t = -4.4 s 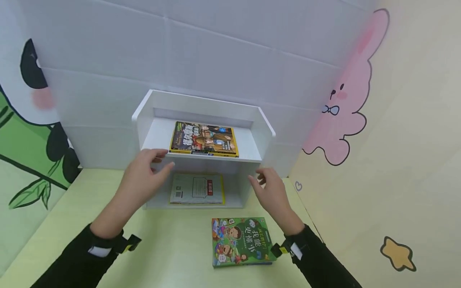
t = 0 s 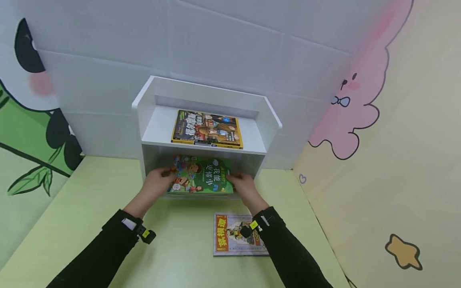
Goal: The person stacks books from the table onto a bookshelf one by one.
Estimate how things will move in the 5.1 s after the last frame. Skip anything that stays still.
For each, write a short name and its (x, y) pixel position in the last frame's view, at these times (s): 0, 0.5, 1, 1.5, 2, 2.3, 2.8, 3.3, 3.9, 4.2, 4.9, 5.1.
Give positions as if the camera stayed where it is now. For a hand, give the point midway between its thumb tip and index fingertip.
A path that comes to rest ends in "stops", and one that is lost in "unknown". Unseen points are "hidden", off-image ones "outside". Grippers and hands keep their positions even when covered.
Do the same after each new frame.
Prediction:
white book with orange title panel: (239, 234) (239, 234) (239, 234) (239, 234) (239, 234) (239, 234) (243, 232) (238, 232) (229, 229) (221, 220) (209, 178) (207, 168)
left hand: (167, 171) (172, 168) (173, 174) (171, 173) (184, 209) (189, 216) (209, 229) (204, 230) (193, 225) (183, 215) (161, 172) (162, 158)
right hand: (221, 176) (221, 171) (218, 178) (222, 184) (253, 220) (265, 226) (259, 231) (254, 233) (243, 230) (239, 219) (237, 180) (234, 169)

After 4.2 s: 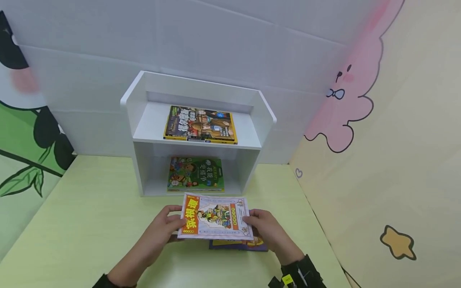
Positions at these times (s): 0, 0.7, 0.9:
white book with orange title panel: (215, 217) (202, 175) (200, 164)
left hand: (178, 213) (154, 170) (154, 155)
right hand: (235, 215) (231, 176) (228, 165)

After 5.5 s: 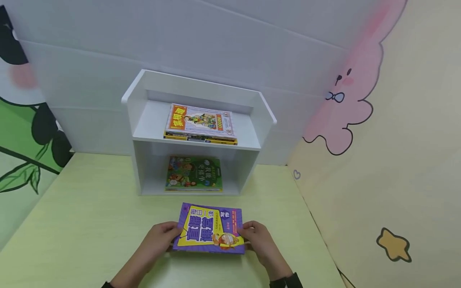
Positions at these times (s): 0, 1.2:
purple and yellow book: (210, 228) (197, 174)
left hand: (176, 227) (151, 173)
right hand: (232, 227) (233, 177)

